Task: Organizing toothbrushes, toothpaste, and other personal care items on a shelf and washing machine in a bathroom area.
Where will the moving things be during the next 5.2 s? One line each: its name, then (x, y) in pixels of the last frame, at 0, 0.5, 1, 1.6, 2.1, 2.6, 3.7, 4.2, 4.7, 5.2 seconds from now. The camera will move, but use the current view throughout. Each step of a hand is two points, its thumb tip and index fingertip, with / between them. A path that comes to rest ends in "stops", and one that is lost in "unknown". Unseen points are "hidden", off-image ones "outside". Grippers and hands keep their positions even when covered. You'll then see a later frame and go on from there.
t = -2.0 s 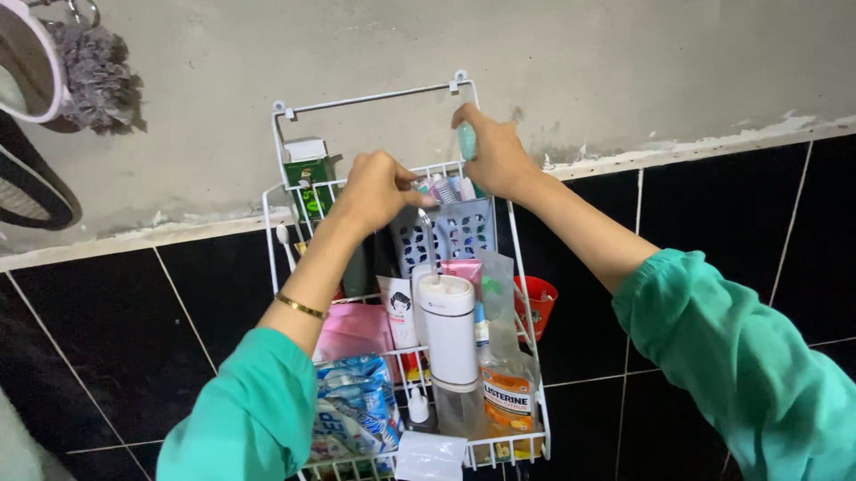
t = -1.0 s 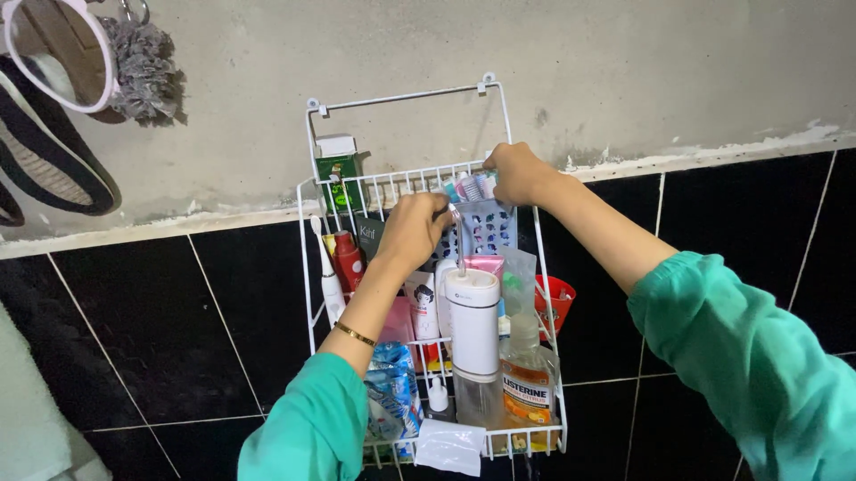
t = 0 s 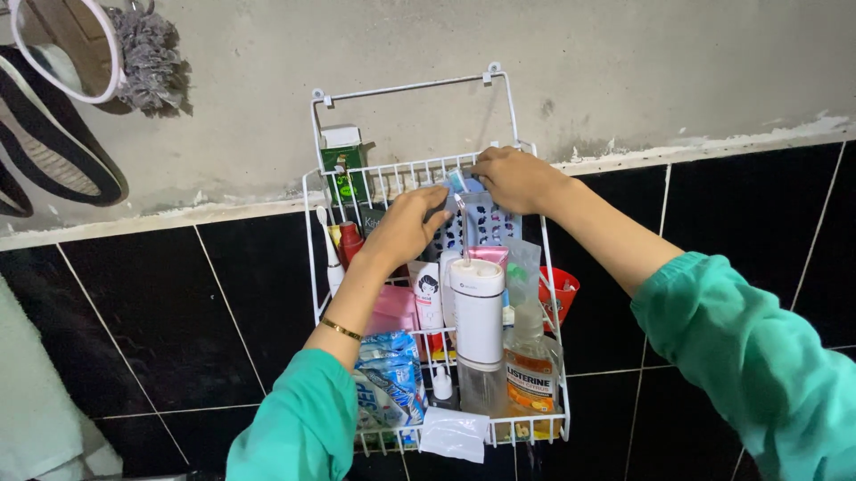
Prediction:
bunch of toothbrushes: (467, 183) hidden hidden hidden (511, 181) stops
white sachet: (455, 434) (455, 434) (455, 434) (455, 434) (455, 434) (459, 436) (454, 417) (476, 427) (498, 443) (468, 380)
left hand: (447, 214)/(446, 190) (444, 220)/(444, 195) (444, 220)/(444, 190) (441, 227)/(437, 198) (434, 433)/(433, 405) (427, 454)/(432, 414) (459, 462)/(454, 432) (447, 446)/(413, 410) (478, 472)/(478, 455) (386, 371)/(392, 358)
right hand: (485, 180)/(472, 171) (476, 194)/(453, 182) (479, 183)/(474, 178) (488, 184)/(476, 153) (506, 423)/(498, 402) (481, 437)/(470, 407) (479, 427)/(482, 393) (504, 412)/(505, 400) (511, 434)/(512, 405) (501, 386)/(503, 311)

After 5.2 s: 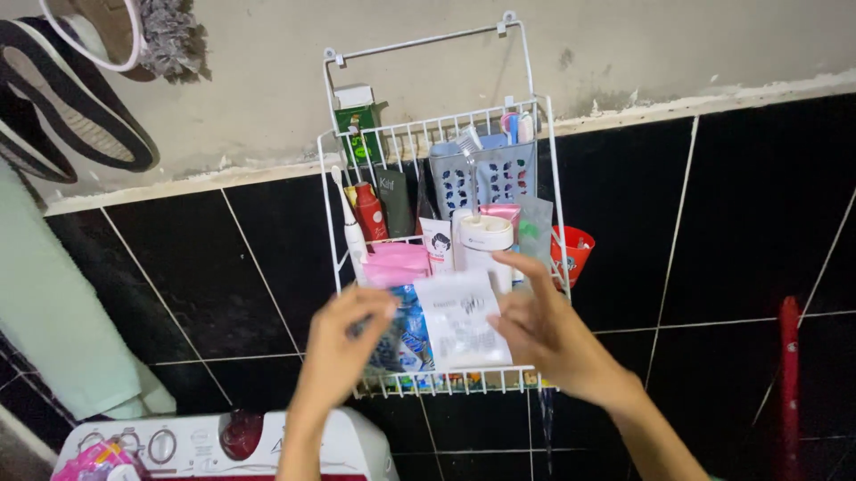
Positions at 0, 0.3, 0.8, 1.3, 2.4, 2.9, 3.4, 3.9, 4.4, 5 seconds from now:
white sachet: (463, 321) (428, 255) (417, 251) (413, 244) (399, 273) (403, 272) (405, 279) hidden hidden hidden
left hand: (388, 313)/(393, 302) (417, 271)/(400, 216) (380, 244)/(392, 236) (399, 251)/(400, 217) (386, 278)/(388, 263) (395, 282)/(392, 270) (392, 284)/(402, 270) (406, 283)/(406, 273) (394, 282)/(404, 277) (397, 279)/(405, 273)
right hand: (495, 326)/(499, 256) (453, 250)/(432, 215) (459, 246)/(430, 246) (431, 258)/(424, 237) (419, 267)/(397, 259) (427, 267)/(424, 261) (418, 271)/(418, 264) (413, 280)/(413, 272) (416, 277)/(418, 269) (423, 281)/(418, 271)

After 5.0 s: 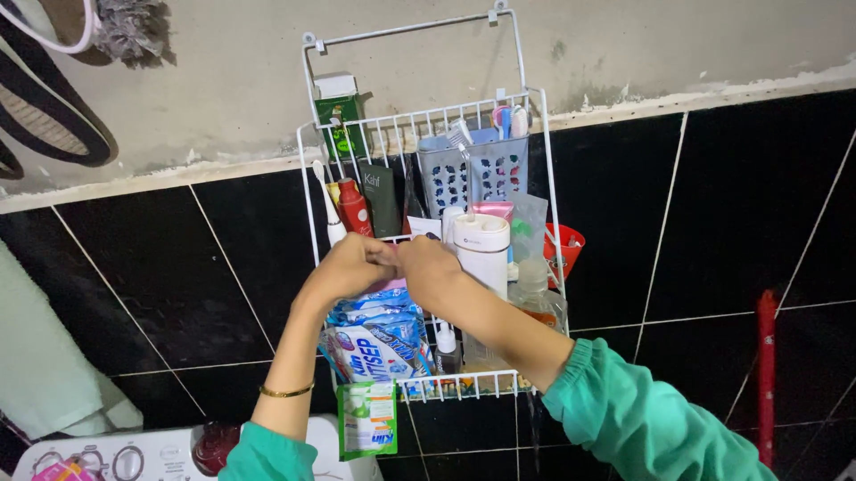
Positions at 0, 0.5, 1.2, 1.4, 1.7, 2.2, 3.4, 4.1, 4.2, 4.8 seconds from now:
white water flosser: (484, 265) (484, 265) (484, 265) (484, 265) (484, 265) (504, 283) (497, 282) (494, 276) (492, 269) (492, 269)
Listerine mouthwash bottle: (538, 297) (538, 297) (538, 297) (538, 297) (538, 297) (562, 333) (548, 323) (544, 317) (536, 307) (536, 307)
left hand: (392, 278)/(400, 271) (389, 288)/(398, 284) (432, 279)/(438, 264) (431, 279)/(443, 274) (458, 278)/(454, 253) (518, 299)/(450, 243) (516, 304)/(467, 255) (521, 308)/(460, 262) (525, 314)/(463, 271) (521, 395)/(488, 349)
right hand: (417, 279)/(412, 269) (417, 277)/(417, 268) (497, 239)/(486, 232) (572, 268)/(566, 248) (530, 322)/(550, 260) (537, 328)/(556, 261) (542, 316)/(555, 266) (542, 310)/(558, 266) (545, 309)/(560, 267) (523, 363)/(547, 319)

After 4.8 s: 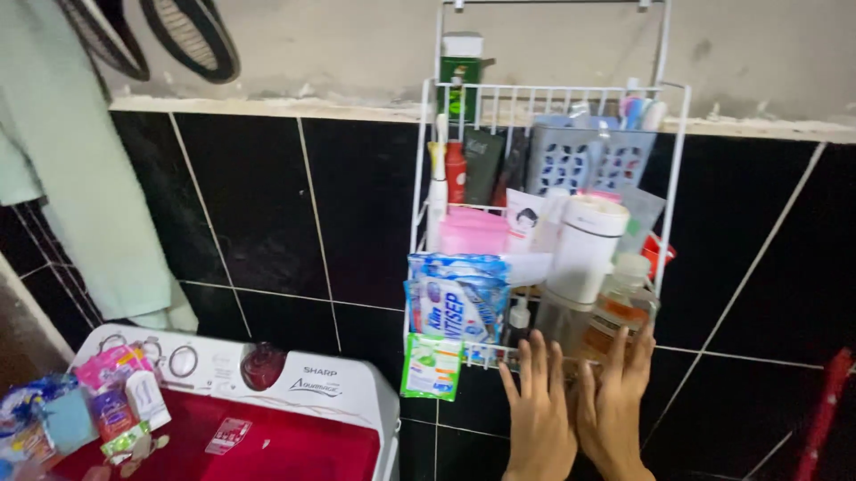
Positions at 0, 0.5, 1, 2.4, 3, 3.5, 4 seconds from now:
left hand: (572, 397)/(548, 343) (560, 416)/(546, 366) (478, 463)/(451, 421) outside outside outside unknown
right hand: (585, 365)/(622, 326) (574, 351)/(611, 320) (552, 401)/(556, 380) outside outside (180, 456)/(189, 427) (188, 454)/(203, 427)

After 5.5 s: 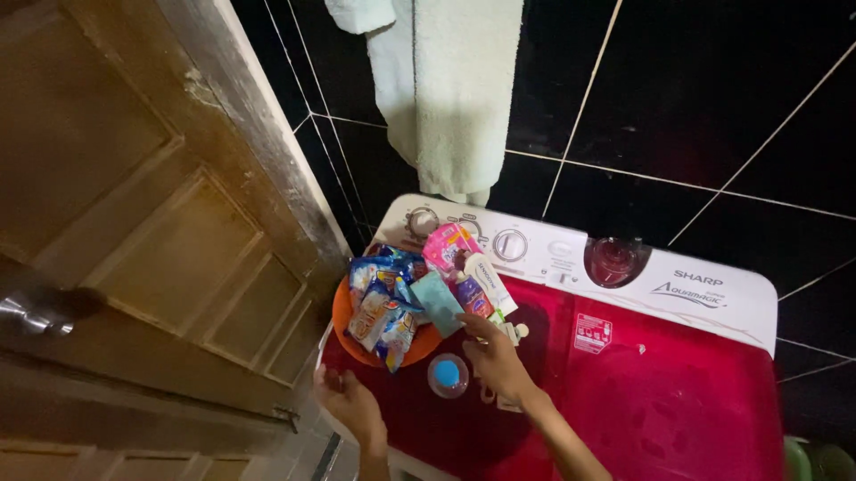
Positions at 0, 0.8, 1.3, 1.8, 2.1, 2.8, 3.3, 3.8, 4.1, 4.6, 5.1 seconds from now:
teal scouring pad: (439, 303) (439, 315) (438, 311) (437, 321) (447, 326) (477, 340) stops
orange plastic bowl: (385, 321) (384, 333) (348, 348) (319, 327) (405, 283) (679, 369) (682, 400) (666, 393) (713, 397) stops
strip of blue detergent sachets: (384, 306) (385, 320) (348, 332) (317, 313) (401, 272) (648, 354) (649, 384) (635, 381) (654, 386) (668, 384) (670, 391)
left hand: (349, 371)/(329, 361) (383, 382)/(372, 364) (349, 398)/(335, 381) (319, 389)/(300, 370) (363, 353)/(359, 327) (578, 401)/(569, 368) (594, 423)/(585, 390) (581, 418)/(573, 386) (597, 412)/(578, 354) (627, 407)/(644, 389) (621, 399)/(632, 392)
right hand: (469, 347)/(461, 317) (446, 358)/(446, 319) (446, 350)/(447, 315) (452, 354)/(451, 319) (509, 315)/(500, 300) (745, 412)/(722, 393) (727, 445)/(713, 431) (701, 440)/(692, 429) (714, 443)/(751, 408) (631, 453)/(646, 458) (641, 449)/(644, 443)

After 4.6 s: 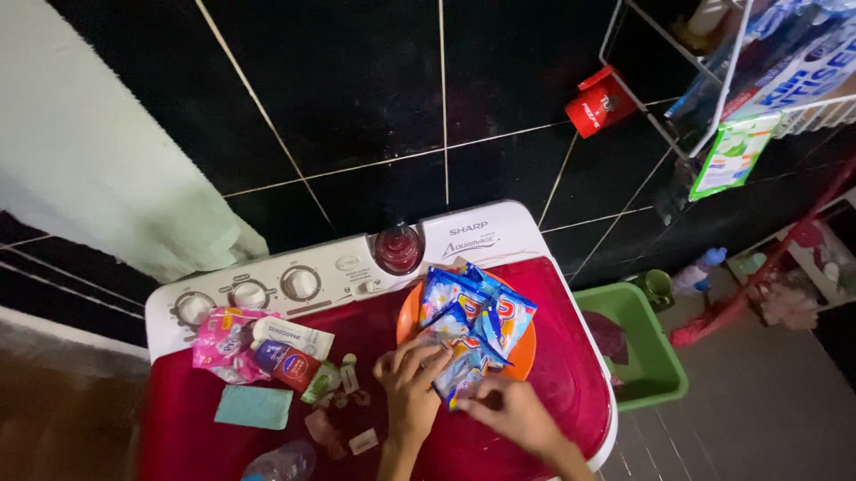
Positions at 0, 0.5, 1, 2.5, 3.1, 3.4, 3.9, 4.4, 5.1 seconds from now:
left hand: (445, 370)/(448, 349) (439, 365)/(442, 355) (451, 373)/(444, 363) (498, 353)/(490, 345) (500, 354)/(496, 356) (501, 356)/(492, 359) (482, 356)/(480, 357) (479, 345)/(471, 355) (487, 385)/(467, 331)
right hand: (465, 407)/(480, 401) (475, 395)/(478, 386) (506, 364)/(493, 366) (510, 364)/(511, 367) (499, 367)/(498, 349) (497, 377)/(490, 361) (487, 373)/(486, 370) (472, 359)/(472, 356) (518, 355)/(517, 337)

